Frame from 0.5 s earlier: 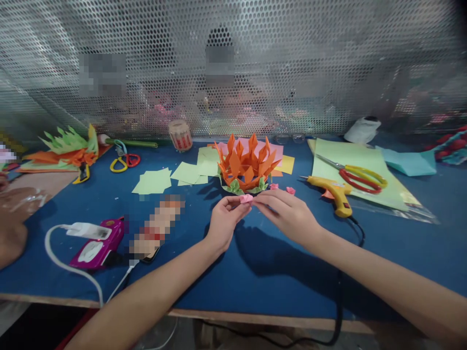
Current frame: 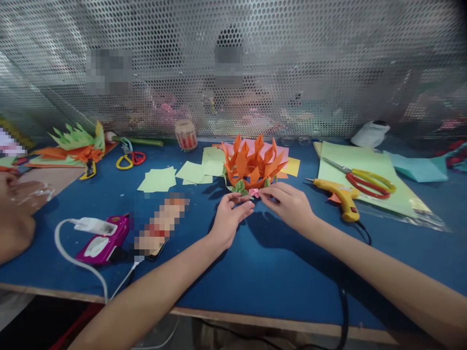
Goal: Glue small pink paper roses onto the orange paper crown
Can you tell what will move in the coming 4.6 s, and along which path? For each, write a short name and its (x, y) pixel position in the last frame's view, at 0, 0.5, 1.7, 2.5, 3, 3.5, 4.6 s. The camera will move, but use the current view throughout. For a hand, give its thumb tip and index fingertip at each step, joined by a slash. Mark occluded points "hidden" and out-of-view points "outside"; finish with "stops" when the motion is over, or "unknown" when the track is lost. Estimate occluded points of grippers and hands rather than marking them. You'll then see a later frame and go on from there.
left hand: (252, 202)/(241, 196) (248, 202)/(239, 194) (236, 122)/(246, 123) (277, 150)/(261, 175) (279, 150)/(262, 175) (276, 155)/(262, 180) (278, 154)/(262, 179)
right hand: (264, 195)/(260, 196) (260, 190)/(258, 191) (258, 188)/(258, 188) (257, 187)/(258, 189) (257, 189)/(259, 190) (256, 193)/(254, 189) (258, 194)/(254, 189)

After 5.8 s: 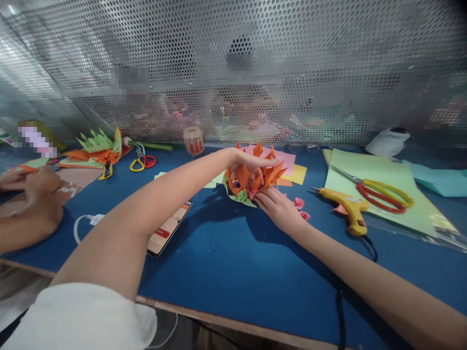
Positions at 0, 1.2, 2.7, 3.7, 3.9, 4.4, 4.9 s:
yellow hot glue gun: (348, 206) (348, 206) (348, 206) (348, 206) (351, 205) (348, 203) (356, 195)
orange paper crown: (254, 176) (253, 175) (254, 178) (254, 176) (254, 177) (251, 177) (236, 169)
small pink paper rose: hidden (253, 195) (256, 195) (259, 194) (259, 194) (253, 196) (256, 176)
left hand: (282, 165)/(263, 190) (278, 158)/(263, 186) (283, 156)/(269, 183) (251, 149)/(248, 162) (232, 187)/(235, 180) (225, 186)/(232, 186) (234, 179)/(233, 182)
right hand: (258, 202)/(253, 198) (258, 201)/(255, 198) (262, 199)/(257, 198) (331, 203)/(367, 216) (333, 212)/(364, 227) (340, 214)/(354, 222) (347, 213)/(350, 209)

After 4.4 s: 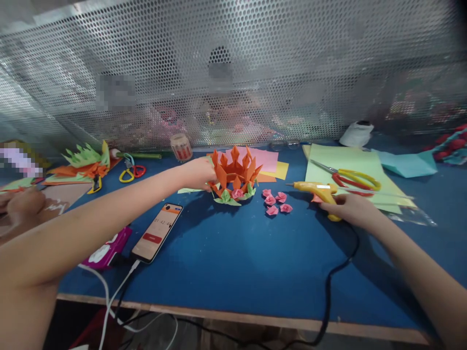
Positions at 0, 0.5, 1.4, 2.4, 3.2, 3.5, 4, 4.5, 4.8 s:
yellow hot glue gun: (323, 193) (327, 185) (325, 186) (301, 207) (293, 214) stops
orange paper crown: (234, 177) (220, 171) stops
small pink paper rose: (237, 194) (239, 176) stops
small pink paper rose: (272, 211) (272, 211) hidden (247, 206) (244, 211) (246, 213) stops
left hand: (211, 188)/(217, 187) (219, 180)/(218, 183) (275, 207)/(277, 202) (248, 209)/(244, 202) (248, 216)/(240, 209) (250, 219)/(242, 213) stops
right hand: (316, 203)/(329, 209) (321, 201)/(324, 198) (314, 200)/(318, 198) (291, 222)/(286, 220) (285, 226)/(287, 234) (287, 227)/(290, 236) (286, 229)/(289, 234) (287, 227)/(288, 232) (285, 230)/(282, 231)

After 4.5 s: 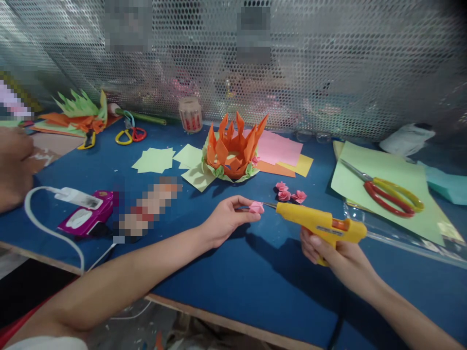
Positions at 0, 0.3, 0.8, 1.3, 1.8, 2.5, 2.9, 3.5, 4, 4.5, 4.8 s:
yellow hot glue gun: (325, 227) (323, 227) (321, 229) (337, 205) (353, 206) stops
small pink paper rose: (256, 208) (256, 208) (255, 206) (247, 196) (239, 193) (236, 186) (233, 180) stops
left hand: (261, 217)/(254, 208) (263, 218)/(254, 208) (261, 216)/(251, 206) (253, 201)/(245, 194) (245, 198)/(235, 193) (239, 186)/(238, 188) (206, 156)/(203, 151) (266, 121)/(250, 159) (269, 126)/(249, 165) stops
right hand: (309, 237)/(305, 241) (306, 240)/(298, 238) (304, 242)/(296, 239) (324, 216)/(330, 235) (351, 203)/(371, 221) (244, 193)/(236, 187) (241, 186)/(235, 185) stops

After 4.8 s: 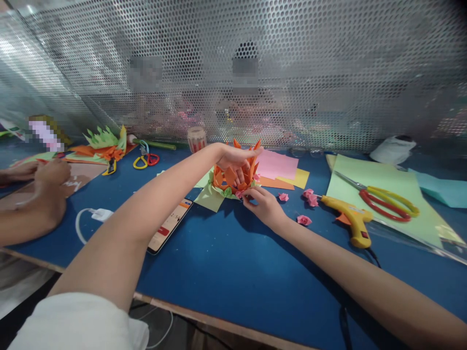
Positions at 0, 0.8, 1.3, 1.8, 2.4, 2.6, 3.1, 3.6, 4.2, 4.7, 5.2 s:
small pink paper rose: (239, 194) (242, 196) (241, 197) (243, 196) hidden hidden hidden hidden (245, 194) (249, 192) (252, 193)
light green paper square: (209, 198) (209, 198) (209, 198) (209, 198) (209, 198) (209, 198) (209, 198) (209, 198) (209, 198) (209, 198) (217, 204)
left hand: (265, 153)/(255, 184) (267, 157)/(256, 186) (264, 156)/(254, 184) (265, 158)/(252, 182) (265, 159)/(251, 182) (264, 158)/(251, 183) (267, 159)/(252, 184) (270, 165)/(255, 187) (269, 158)/(254, 180) (234, 176)/(236, 168) (230, 177)/(230, 178)
right hand: (247, 198)/(242, 198) (248, 198)/(244, 201) (248, 199)/(245, 202) (243, 201)/(241, 197) (247, 199)/(244, 199) (248, 198)/(244, 200) (247, 199)/(244, 200) (247, 200)/(243, 200) (248, 196)/(243, 196) (323, 177)/(312, 174) (306, 187)/(305, 190)

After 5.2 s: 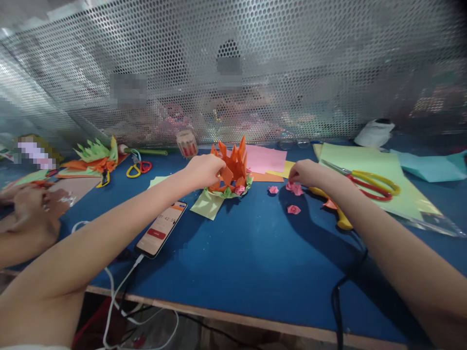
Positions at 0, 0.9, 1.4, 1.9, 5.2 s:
yellow hot glue gun: (337, 206) (347, 189) (352, 180) hidden hidden
small pink paper rose: (240, 190) (251, 185) stops
small pink paper rose: (291, 187) (275, 193) (270, 214) (260, 210) (262, 210)
small pink paper rose: (297, 191) (287, 204) (279, 214) (273, 210) (269, 191)
left hand: (217, 177)/(218, 177) (281, 216)/(280, 198) (279, 214)/(277, 217) (257, 208)/(251, 213) (261, 222)/(257, 219)

